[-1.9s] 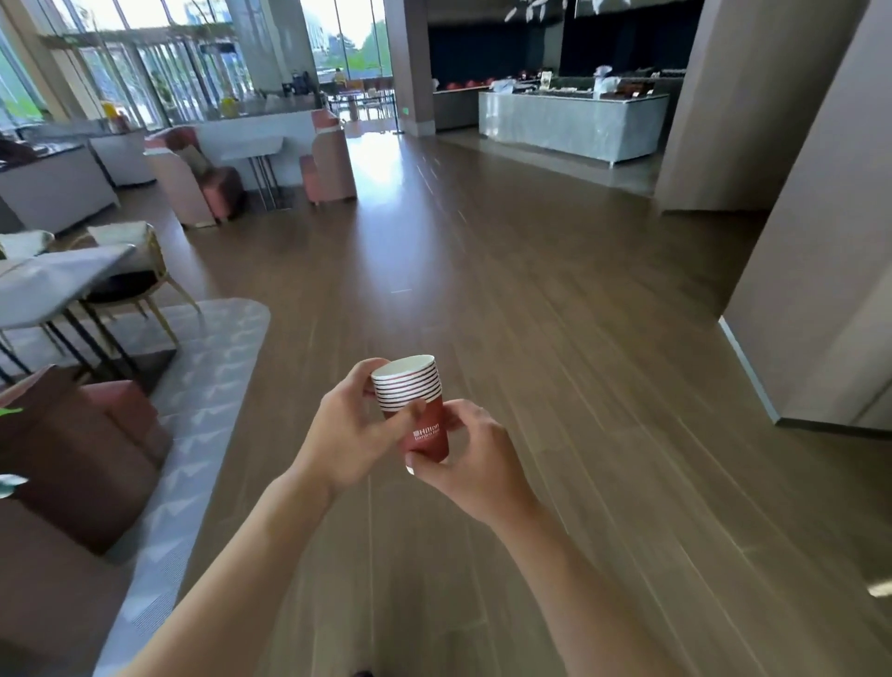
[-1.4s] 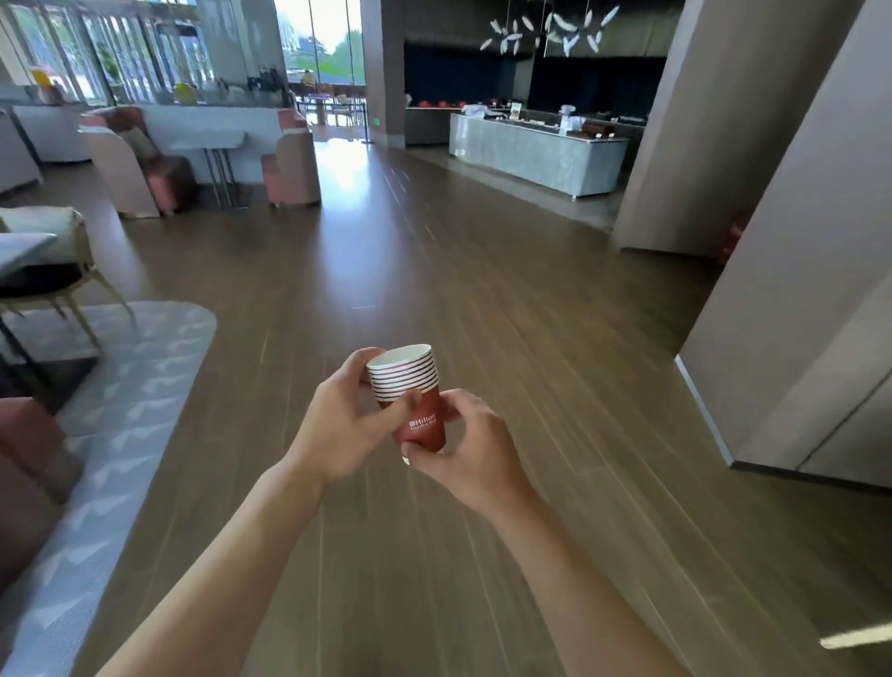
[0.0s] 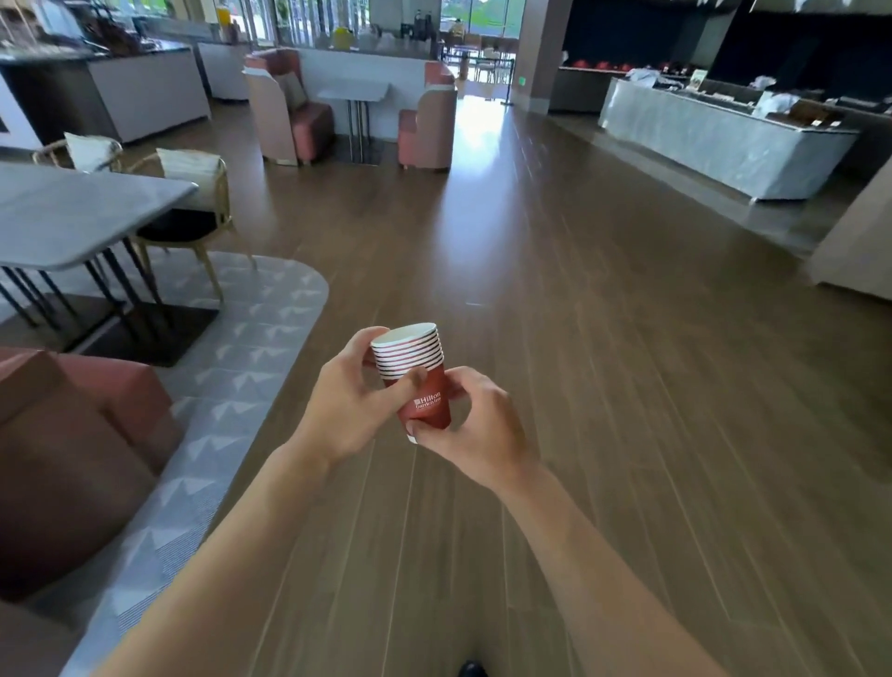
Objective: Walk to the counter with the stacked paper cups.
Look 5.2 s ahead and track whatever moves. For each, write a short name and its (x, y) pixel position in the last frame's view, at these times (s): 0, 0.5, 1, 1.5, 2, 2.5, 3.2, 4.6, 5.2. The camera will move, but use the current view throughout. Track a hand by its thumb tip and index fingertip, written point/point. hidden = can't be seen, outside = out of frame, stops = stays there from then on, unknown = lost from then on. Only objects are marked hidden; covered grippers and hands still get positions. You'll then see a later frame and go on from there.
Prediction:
stack of red paper cups with tissue inside: (414, 375) (501, 272) (497, 235) (427, 174) (389, 164) (405, 147) (443, 137) (328, 103) (336, 90)
left hand: (422, 373)/(405, 340) (514, 264)/(493, 247) (504, 228)/(490, 215) (429, 163)/(422, 157) (390, 156)/(383, 151) (409, 140)/(400, 134) (448, 129)/(439, 127) (330, 99)/(322, 95) (339, 85)/(329, 81)
right hand: (411, 425)/(434, 391) (498, 306)/(511, 286) (492, 262)/(504, 248) (424, 198)/(436, 185) (387, 186)/(397, 174) (405, 166)/(412, 158) (441, 153)/(446, 147) (333, 115)/(335, 110) (339, 102)/(341, 97)

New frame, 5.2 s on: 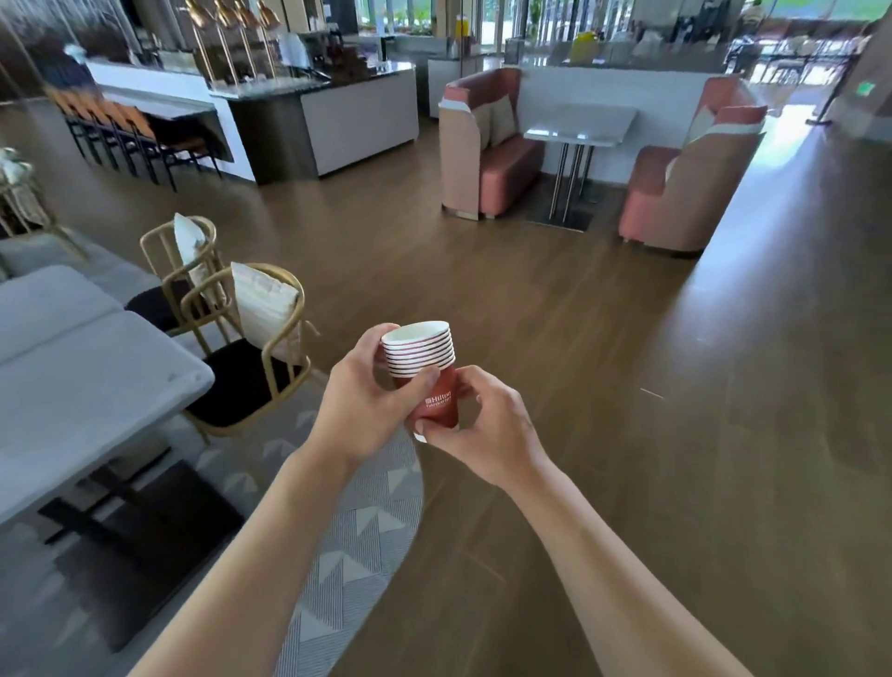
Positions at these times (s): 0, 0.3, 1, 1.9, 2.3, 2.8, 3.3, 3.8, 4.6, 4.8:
stack of red paper cups with tissue inside: (424, 374) (469, 332) (483, 241) (430, 177) (473, 147) (499, 135) (471, 130) (420, 115) (402, 95) (418, 90)
left hand: (431, 372)/(409, 335) (479, 328)/(458, 300) (486, 230)/(477, 219) (431, 167)/(424, 164) (475, 138)/(466, 134) (503, 127)/(494, 123) (473, 123)/(467, 121) (420, 107)/(415, 107) (405, 88)/(396, 88) (421, 83)/(412, 83)
right hand: (421, 426)/(443, 391) (465, 377)/(484, 347) (479, 273)/(495, 256) (430, 201)/(441, 187) (472, 168)/(480, 157) (498, 153)/(505, 145) (469, 146)/(475, 138) (420, 130)/(426, 122) (404, 109)/(408, 103) (419, 102)/(423, 98)

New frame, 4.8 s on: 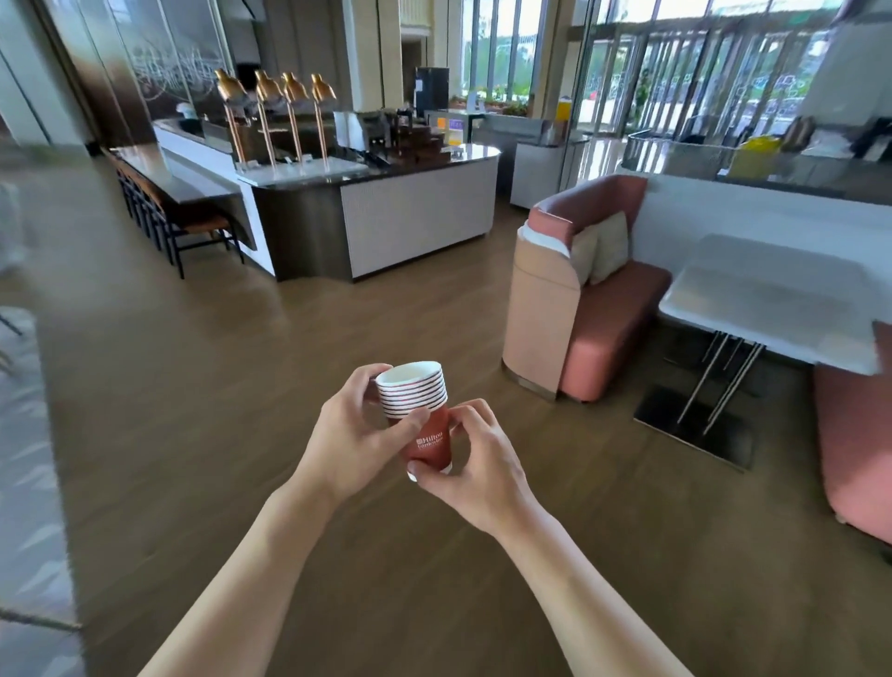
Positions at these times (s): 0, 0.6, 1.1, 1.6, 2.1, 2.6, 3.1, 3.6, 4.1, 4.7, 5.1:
stack of red paper cups with tissue inside: (418, 413) (496, 331) (456, 280) (394, 239) (386, 220) (414, 197) (422, 188) (388, 171) (355, 167) (360, 161) (378, 154)
left hand: (425, 414)/(402, 375) (503, 323)/(487, 303) (452, 261)/(449, 258) (386, 219)/(387, 221) (381, 202)/(378, 205) (412, 182)/(407, 184) (422, 176)/(417, 177) (385, 161)/(383, 162) (351, 158)/(349, 159) (357, 154)/(355, 153) (376, 148)/(374, 145)
right hand: (410, 466)/(436, 427) (491, 366)/(507, 347) (449, 306)/(464, 293) (391, 263)/(404, 253) (385, 240)/(395, 232) (413, 215)/(420, 208) (421, 205)/(427, 197) (388, 185)/(394, 178) (355, 179)/(361, 173) (361, 172)/(365, 168) (378, 164)/(382, 160)

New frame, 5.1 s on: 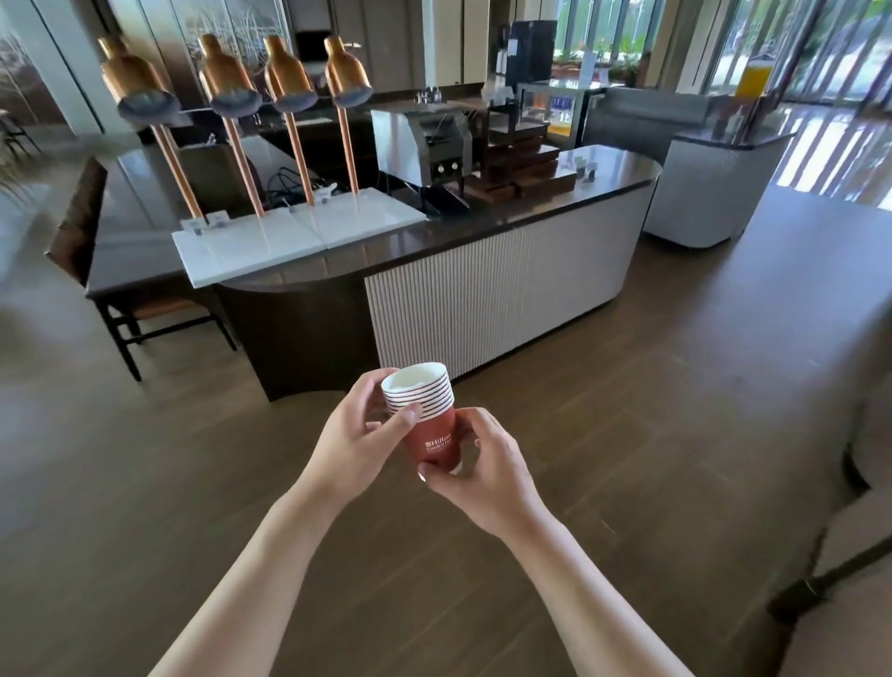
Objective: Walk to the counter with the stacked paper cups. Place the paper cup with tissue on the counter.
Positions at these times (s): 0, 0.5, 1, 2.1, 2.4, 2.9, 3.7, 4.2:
stack of red paper cups with tissue inside: (425, 416) (437, 329) (392, 242) (365, 195) (374, 183) (368, 185) (322, 192) (324, 216)
left hand: (415, 404)/(409, 374) (429, 314)/(424, 298) (382, 228)/(383, 218) (359, 184)/(356, 180) (371, 175)/(366, 166) (368, 174)/(358, 175) (324, 189)/(316, 184) (327, 216)/(316, 206)
right hand: (424, 467)/(445, 429) (436, 368)/(452, 343) (390, 271)/(405, 255) (366, 215)/(374, 202) (376, 202)/(382, 192) (370, 201)/(375, 190) (324, 205)/(328, 198) (326, 229)/(328, 221)

